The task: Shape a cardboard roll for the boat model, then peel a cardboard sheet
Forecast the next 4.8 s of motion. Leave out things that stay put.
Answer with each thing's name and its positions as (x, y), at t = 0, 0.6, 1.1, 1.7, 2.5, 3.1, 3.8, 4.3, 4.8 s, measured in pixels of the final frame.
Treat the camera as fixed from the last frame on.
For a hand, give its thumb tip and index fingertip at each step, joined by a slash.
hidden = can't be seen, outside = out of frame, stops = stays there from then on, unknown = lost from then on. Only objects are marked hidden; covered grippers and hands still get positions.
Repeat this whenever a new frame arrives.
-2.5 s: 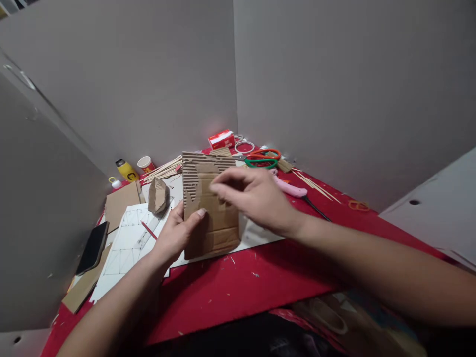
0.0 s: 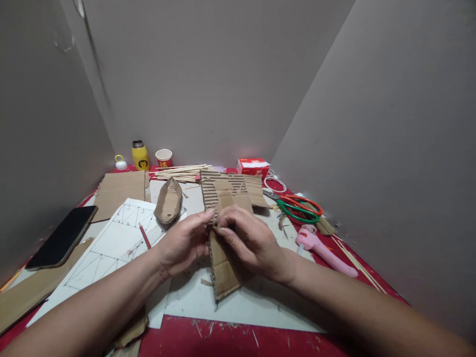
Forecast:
partly peeled corrugated cardboard sheet: (229, 238) (217, 221) (223, 253) (219, 249) (208, 252) (213, 235) (204, 276) (210, 284) (211, 276)
left hand: (217, 212)/(219, 225) (200, 202)/(204, 201) (221, 220)/(231, 212) (217, 229)/(236, 199) (209, 213)/(228, 198) (211, 215)/(217, 191) (218, 217)/(230, 211) (225, 224)/(231, 226) (219, 216)/(219, 215)
right hand: (222, 228)/(221, 235) (244, 285)/(234, 285) (233, 217)/(228, 219) (224, 203)/(228, 213) (208, 198)/(219, 209) (214, 199)/(223, 210) (228, 222)/(219, 228) (230, 222)/(230, 232) (264, 277)/(260, 298)

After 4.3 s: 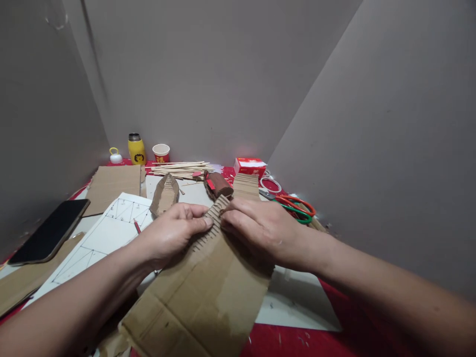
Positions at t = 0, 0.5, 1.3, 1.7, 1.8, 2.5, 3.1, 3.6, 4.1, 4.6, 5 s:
partly peeled corrugated cardboard sheet: (208, 283) (209, 274) (216, 274) (220, 269) (222, 271) (223, 269) (222, 270) (221, 269) (221, 270) (222, 273) (222, 262)
left hand: (226, 221)/(232, 224) (220, 213)/(219, 212) (219, 220)/(232, 212) (219, 220)/(235, 209) (222, 222)/(237, 209) (222, 214)/(229, 201) (219, 217)/(226, 201) (221, 219)/(227, 204) (224, 216)/(231, 202) (228, 226)/(233, 207) (208, 200)/(212, 189)
right hand: (230, 220)/(228, 229) (263, 275)/(259, 296) (225, 217)/(226, 219) (223, 213)/(228, 223) (224, 216)/(230, 228) (244, 215)/(240, 215) (226, 211)/(222, 217) (227, 211)/(225, 220) (234, 220)/(225, 213) (233, 215)/(229, 223) (287, 222)/(300, 230)

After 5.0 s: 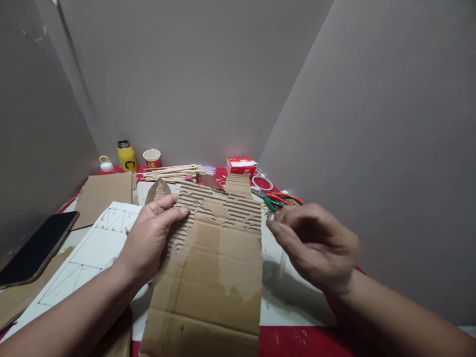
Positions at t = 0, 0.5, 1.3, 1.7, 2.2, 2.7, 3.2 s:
partly peeled corrugated cardboard sheet: (210, 270) (230, 262) (222, 268) (220, 270) (225, 269) (222, 261) (221, 260)
left hand: (193, 207)/(199, 195) (200, 215)/(192, 196) (208, 234)/(207, 238) (208, 233)/(206, 239) (210, 232)/(212, 239) (212, 230)/(209, 238) (206, 226)/(210, 239)
right hand: (272, 224)/(284, 232) (240, 234)/(225, 232) (224, 241)/(242, 265) (229, 244)/(235, 266) (232, 247)/(241, 271) (228, 244)/(239, 267) (225, 241)/(235, 263)

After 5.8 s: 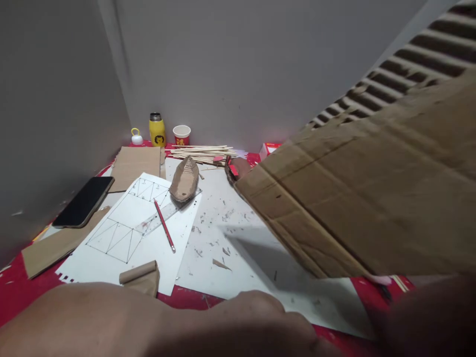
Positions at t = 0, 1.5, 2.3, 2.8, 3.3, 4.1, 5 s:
partly peeled corrugated cardboard sheet: hidden hidden (285, 244) (281, 255) (283, 251) (295, 246) (293, 238)

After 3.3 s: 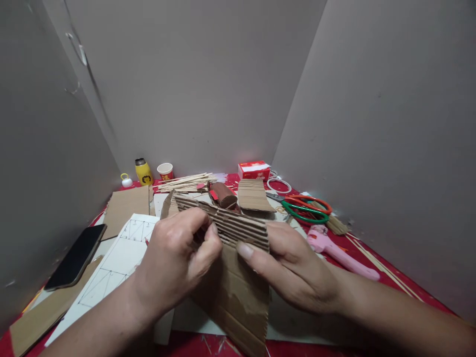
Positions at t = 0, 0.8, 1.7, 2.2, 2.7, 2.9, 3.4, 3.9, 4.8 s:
partly peeled corrugated cardboard sheet: (232, 270) (238, 264) (239, 257) (237, 254) (229, 250) (222, 235) (244, 256) (234, 273) (256, 287)
left hand: (213, 227)/(212, 240) (206, 228)/(201, 235) (165, 202)/(162, 222) (167, 192)/(166, 201) (199, 200)/(206, 197) (201, 201)/(209, 202) (218, 219)/(228, 217) (211, 227)/(220, 228) (227, 246)/(233, 244)
right hand: (239, 245)/(236, 260) (251, 217)/(232, 227) (258, 212)/(244, 227) (253, 201)/(236, 207) (245, 194)/(236, 186) (250, 195)/(253, 190) (230, 213)/(224, 212) (217, 240)/(220, 248) (224, 199)/(226, 177)

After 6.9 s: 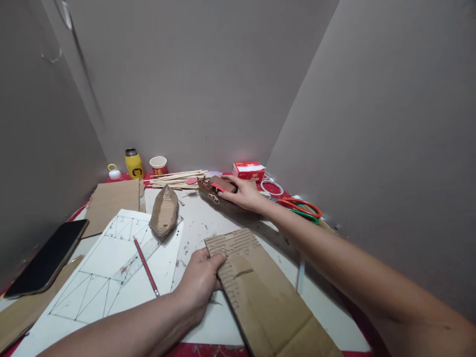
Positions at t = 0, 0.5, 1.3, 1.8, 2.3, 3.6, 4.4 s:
partly peeled corrugated cardboard sheet: (264, 296) (264, 296) (242, 281) (243, 271) (251, 283) (260, 299) (258, 305)
painted boat model with brown canopy: (225, 193) (215, 197) stops
left hand: (229, 252)/(238, 249) (228, 253)/(238, 251) (209, 224)/(216, 223) (217, 228)/(224, 229) (228, 237)/(235, 235) (226, 259)/(232, 256) (230, 260)/(244, 255)
right hand: (220, 193)/(218, 177) (217, 204)/(213, 179) (231, 216)/(231, 218) (247, 216)/(243, 214) (230, 235)/(229, 237) (220, 248)/(236, 262) (232, 255)/(245, 263)

